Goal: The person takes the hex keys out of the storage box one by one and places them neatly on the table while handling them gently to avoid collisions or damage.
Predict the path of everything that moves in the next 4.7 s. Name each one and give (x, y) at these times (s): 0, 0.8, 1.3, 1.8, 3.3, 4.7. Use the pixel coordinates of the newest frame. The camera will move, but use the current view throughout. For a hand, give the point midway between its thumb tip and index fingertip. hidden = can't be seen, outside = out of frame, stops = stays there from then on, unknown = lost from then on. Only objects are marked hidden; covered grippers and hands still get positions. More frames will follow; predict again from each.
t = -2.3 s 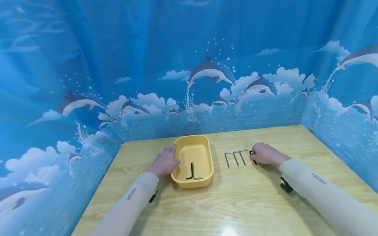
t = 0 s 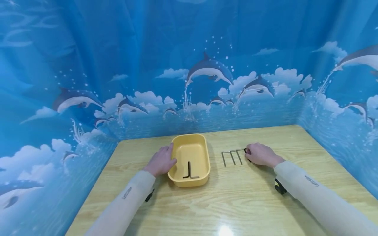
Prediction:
black hex key: (189, 170) (189, 170) (189, 170) (189, 170) (189, 163) (189, 156)
right hand: (248, 156) (213, 155) (191, 162) (187, 167) (194, 160) (194, 159)

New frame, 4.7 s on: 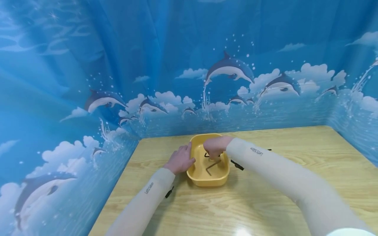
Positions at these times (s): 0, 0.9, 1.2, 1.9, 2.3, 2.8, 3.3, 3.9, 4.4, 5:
black hex key: (207, 155) (236, 146) (250, 144) (276, 152) (278, 155) (276, 155) (275, 157) hidden hidden (274, 156)
right hand: (212, 159) (240, 150) (253, 148) (277, 155) (282, 157) (280, 156) (277, 157) (243, 154) (216, 150) (207, 157)

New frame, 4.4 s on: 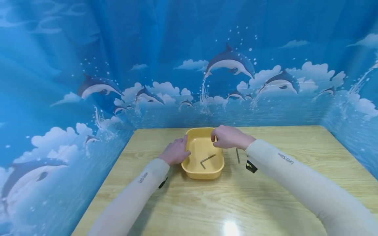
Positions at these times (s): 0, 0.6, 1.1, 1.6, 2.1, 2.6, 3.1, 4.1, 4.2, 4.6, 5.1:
silver hex key: (207, 159) (207, 159) (205, 162) (204, 163) (200, 162) (200, 158) (206, 151) (250, 140) (255, 141) (272, 142) (278, 149)
right hand: (213, 144) (203, 151) (208, 155) (206, 159) (206, 159) (205, 159) (209, 152) (252, 145) (256, 145) (271, 149) (279, 154)

